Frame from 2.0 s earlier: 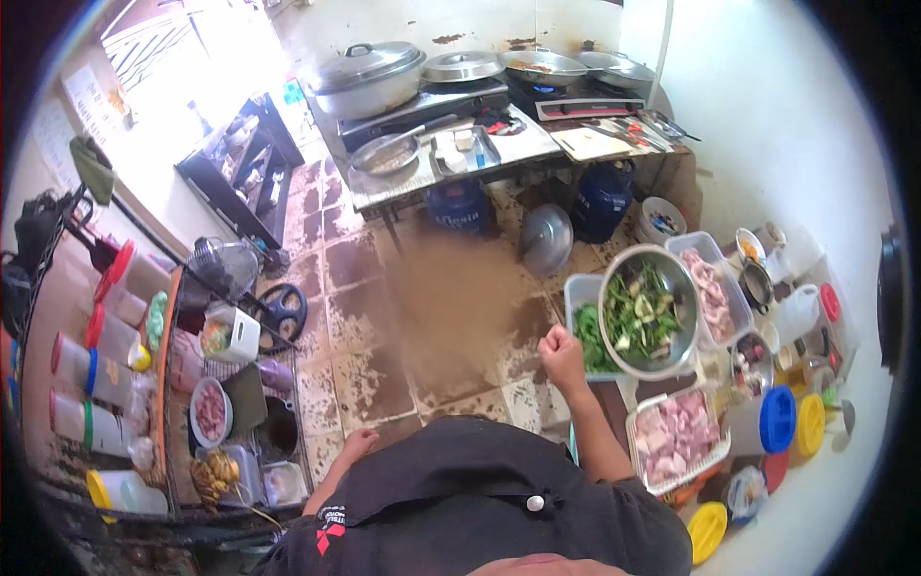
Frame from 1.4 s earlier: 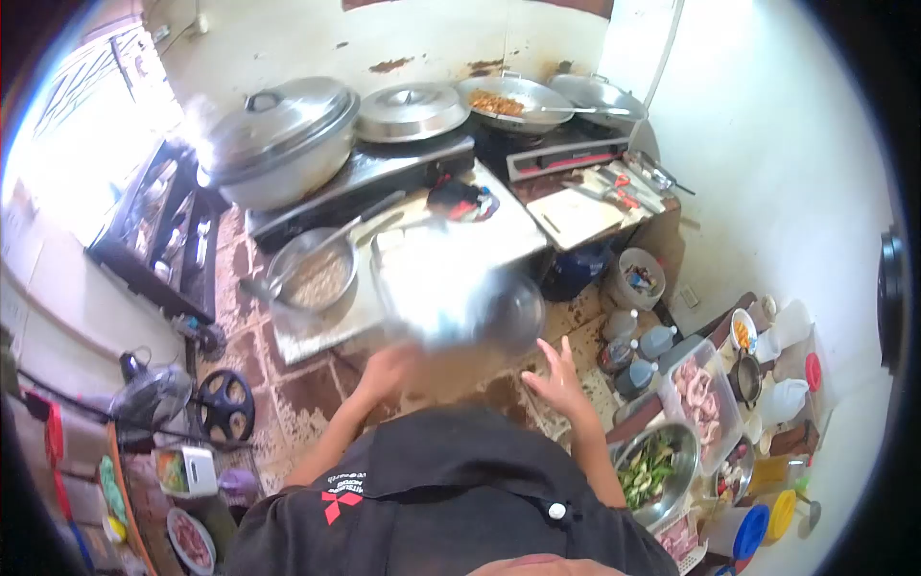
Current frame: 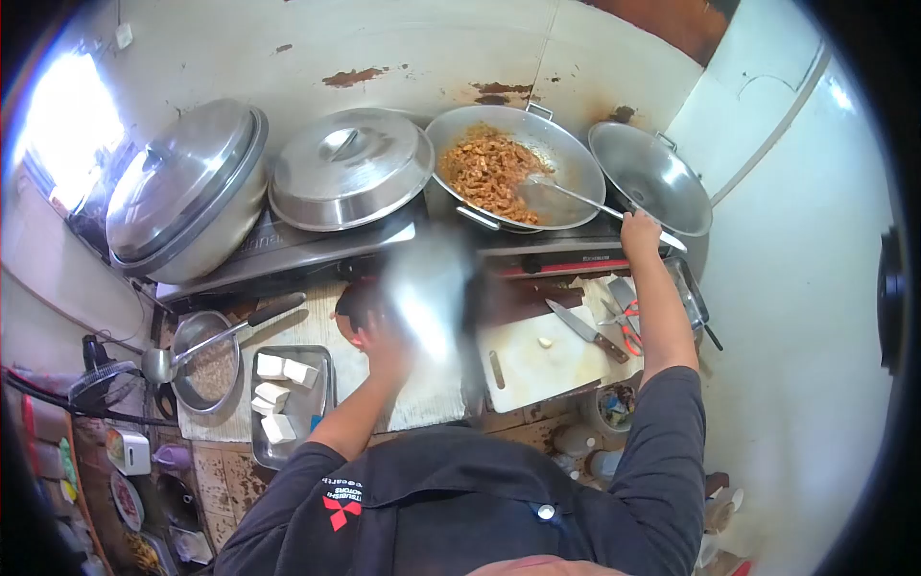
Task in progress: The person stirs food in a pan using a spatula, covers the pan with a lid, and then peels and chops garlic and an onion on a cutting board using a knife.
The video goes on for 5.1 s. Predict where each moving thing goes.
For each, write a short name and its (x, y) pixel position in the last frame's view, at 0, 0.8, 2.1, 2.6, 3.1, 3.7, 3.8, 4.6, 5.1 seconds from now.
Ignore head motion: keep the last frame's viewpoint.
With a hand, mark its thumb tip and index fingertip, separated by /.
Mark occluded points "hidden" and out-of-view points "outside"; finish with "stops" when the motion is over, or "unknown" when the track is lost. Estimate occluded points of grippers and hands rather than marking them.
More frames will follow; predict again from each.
long metal spatula: (593, 204) (574, 227) (551, 154) (617, 160) (619, 160) (579, 185) (591, 186) (618, 161) (570, 183)
stir-fried meat pieces: (489, 173) (486, 173) (503, 182) (503, 181) (512, 183) (498, 183) (503, 186) (504, 176) (515, 179)
right hand: (628, 220)/(630, 220) (616, 242)/(614, 241) (583, 161)/(582, 166) (634, 160)/(642, 168) (647, 169)/(651, 166) (598, 195)/(607, 191) (619, 198)/(626, 199) (640, 167)/(637, 168) (615, 191)/(596, 180)

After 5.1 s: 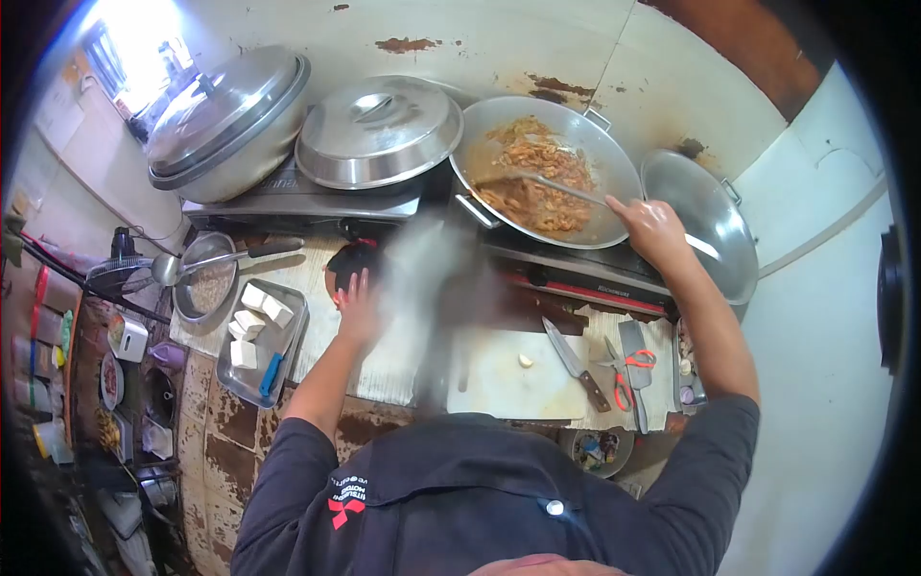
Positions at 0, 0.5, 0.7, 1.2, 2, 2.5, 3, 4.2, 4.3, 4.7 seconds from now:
long metal spatula: (590, 197) (636, 237) (632, 216) (652, 209) (670, 199) (623, 213) (607, 239) (681, 236) (675, 261) (669, 225)
stir-fried meat pieces: (538, 180) (539, 176) (533, 170) (532, 170) (526, 172) (523, 172) (520, 162) (541, 182) (542, 182) (540, 173)
right hand: (634, 219)/(615, 201) (653, 242)/(654, 245) (657, 219)/(656, 223) (674, 211)/(674, 213) (684, 213)/(687, 210) (636, 221)/(642, 227) (633, 261)/(626, 246) (715, 251)/(705, 242) (690, 256)/(693, 264) (682, 224)/(690, 235)

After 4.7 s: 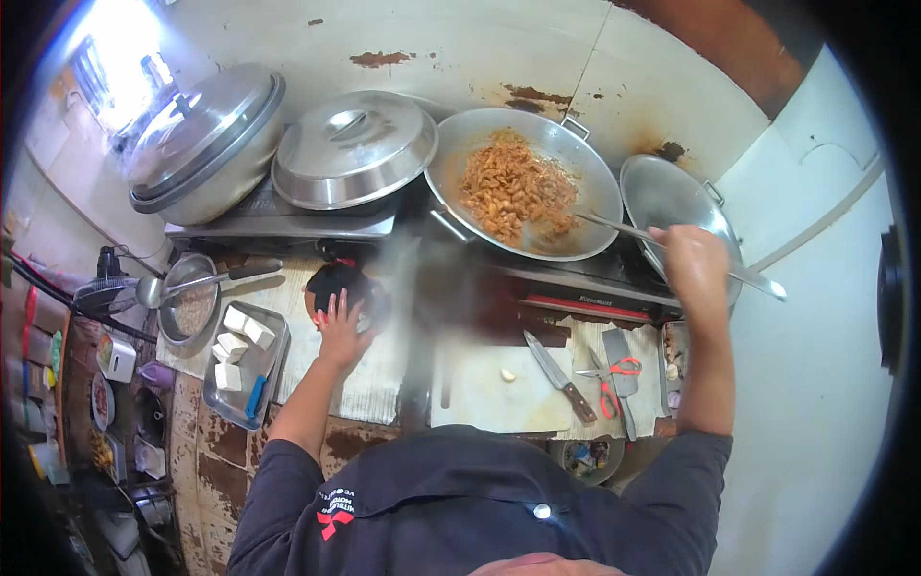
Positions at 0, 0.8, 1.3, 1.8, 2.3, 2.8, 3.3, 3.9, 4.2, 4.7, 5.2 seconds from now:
long metal spatula: (648, 236) (578, 220) (614, 228) (596, 227) (625, 367) (694, 416) (680, 394) (679, 401) stops
black and red pot holder: (337, 289) (337, 289) (337, 289) (337, 289) (337, 289) (339, 290) (346, 356) (332, 196) (362, 120) (356, 117) (360, 98)
right hand: (660, 235)/(670, 245) (592, 230)/(594, 235) (636, 242)/(639, 247) (608, 289)/(611, 270) (601, 419)/(589, 420) (682, 426)/(671, 435) (669, 408)/(662, 410) (720, 416)/(727, 413) (697, 408)/(712, 401) (666, 420)/(676, 412) (655, 431)/(664, 421)

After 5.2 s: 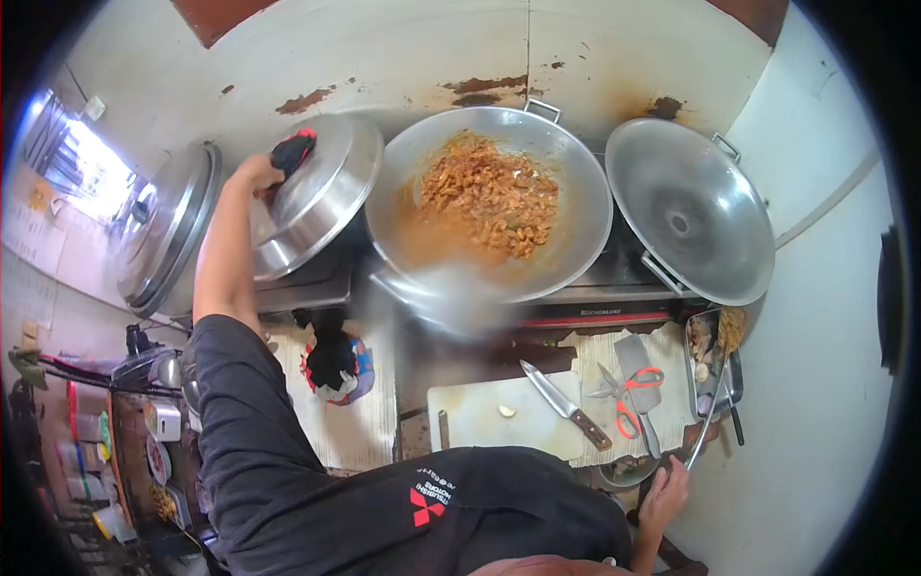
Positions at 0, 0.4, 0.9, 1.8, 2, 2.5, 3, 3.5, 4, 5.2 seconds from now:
domed steel lid: (309, 192) (423, 151) (490, 201) stops
black and red pot holder: (292, 153) (414, 101) (504, 168) (359, 376) stops
wooden-handled knife: (564, 405) (564, 405) (564, 405) (564, 405) (564, 405) (564, 411) (601, 413) (608, 433) (592, 421) (601, 406)
left hand: (279, 176)/(275, 175) (392, 127)/(385, 111) (485, 175)/(481, 165) (400, 416)/(356, 400) (407, 428)/(368, 416) (405, 426)/(370, 416) (400, 428)/(367, 418) (550, 369)/(555, 357) (554, 342)/(553, 330) (500, 415)/(506, 404)
right hand: (664, 471)/(676, 458) (661, 458)/(674, 445) (666, 490)/(675, 482) (635, 460)/(640, 446) (615, 488)/(621, 472) (586, 440)/(590, 428) (615, 434)/(604, 438) (622, 459)/(609, 455) (596, 466)/(610, 446) (610, 464)/(624, 443)

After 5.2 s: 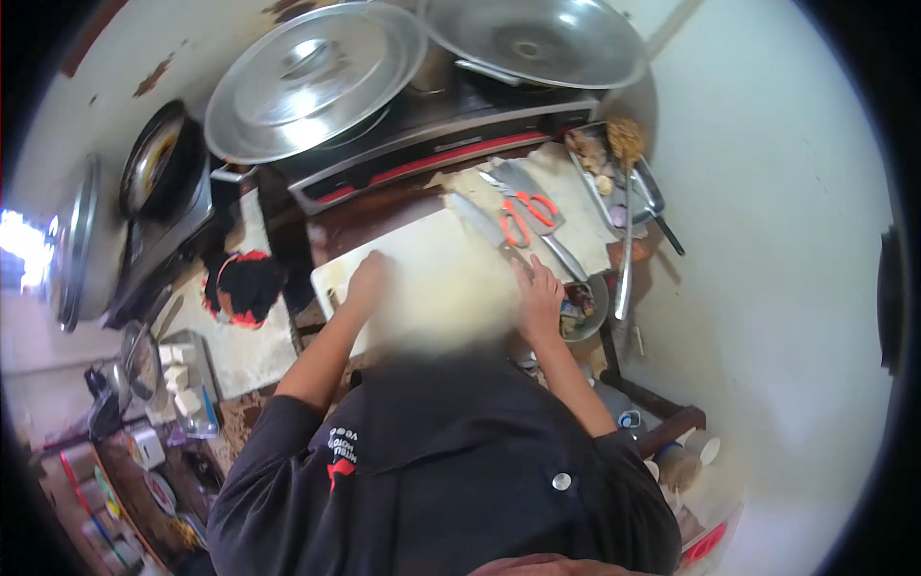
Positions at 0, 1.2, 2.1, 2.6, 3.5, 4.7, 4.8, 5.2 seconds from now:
wooden-handled knife: (494, 238) (484, 219) stops
steel cleaver: (532, 207) (532, 207) (530, 205) (578, 194) (454, 263) (374, 322) (371, 326) (378, 353)
red onion half: (619, 216) (619, 216) (619, 216) (619, 216) (617, 210) (468, 241) stops
garlic bulb piece: (604, 184) (452, 239) (439, 252) (432, 259) (432, 259) (432, 259) (432, 259) (408, 285)
left hand: (388, 276)/(390, 264) (384, 253)/(398, 251) (466, 271)/(470, 256) (552, 260)/(550, 260) (456, 318)/(453, 333) (398, 362)/(406, 371) (393, 364)/(404, 372) (405, 391)/(420, 397)
right hand: (517, 291)/(521, 259) (449, 252)/(453, 223) (565, 252)/(565, 238) (606, 250)/(609, 240) (617, 209)/(614, 204) (509, 234)/(499, 204) (465, 262)/(449, 239) (417, 292)/(403, 275)

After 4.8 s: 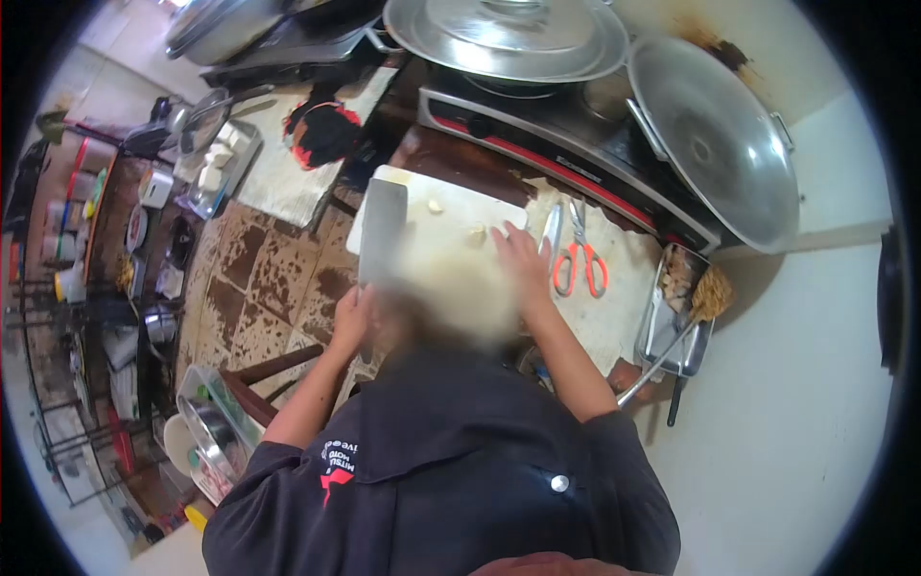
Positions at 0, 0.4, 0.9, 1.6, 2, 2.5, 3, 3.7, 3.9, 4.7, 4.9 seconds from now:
steel cleaver: (380, 240) (364, 265) (383, 221) (354, 229) (354, 229) (354, 229) (354, 229) hidden hidden hidden hidden
garlic bulb piece: (476, 236) (441, 240) (449, 247) (421, 251) (409, 255) (416, 252) (441, 254) (449, 243) (446, 242) (449, 237) (450, 236)
left hand: (370, 284)/(373, 298) (360, 313)/(368, 327) (380, 250)/(373, 269) (415, 242)/(416, 259) (404, 250)/(403, 268) (400, 236)/(418, 263) (424, 257)/(431, 266) (430, 259)/(435, 269) (438, 255)/(438, 266) (430, 253)/(434, 267) (429, 252)/(433, 267)
right hand: (496, 260)/(499, 231) (441, 250)/(443, 227) (447, 254)/(453, 241) (408, 258)/(412, 239) (391, 265)/(396, 248) (406, 260)/(403, 239) (447, 238)/(440, 248) (481, 261)/(492, 230) (435, 261)/(441, 239) (449, 243)/(449, 225) (447, 243)/(446, 226)

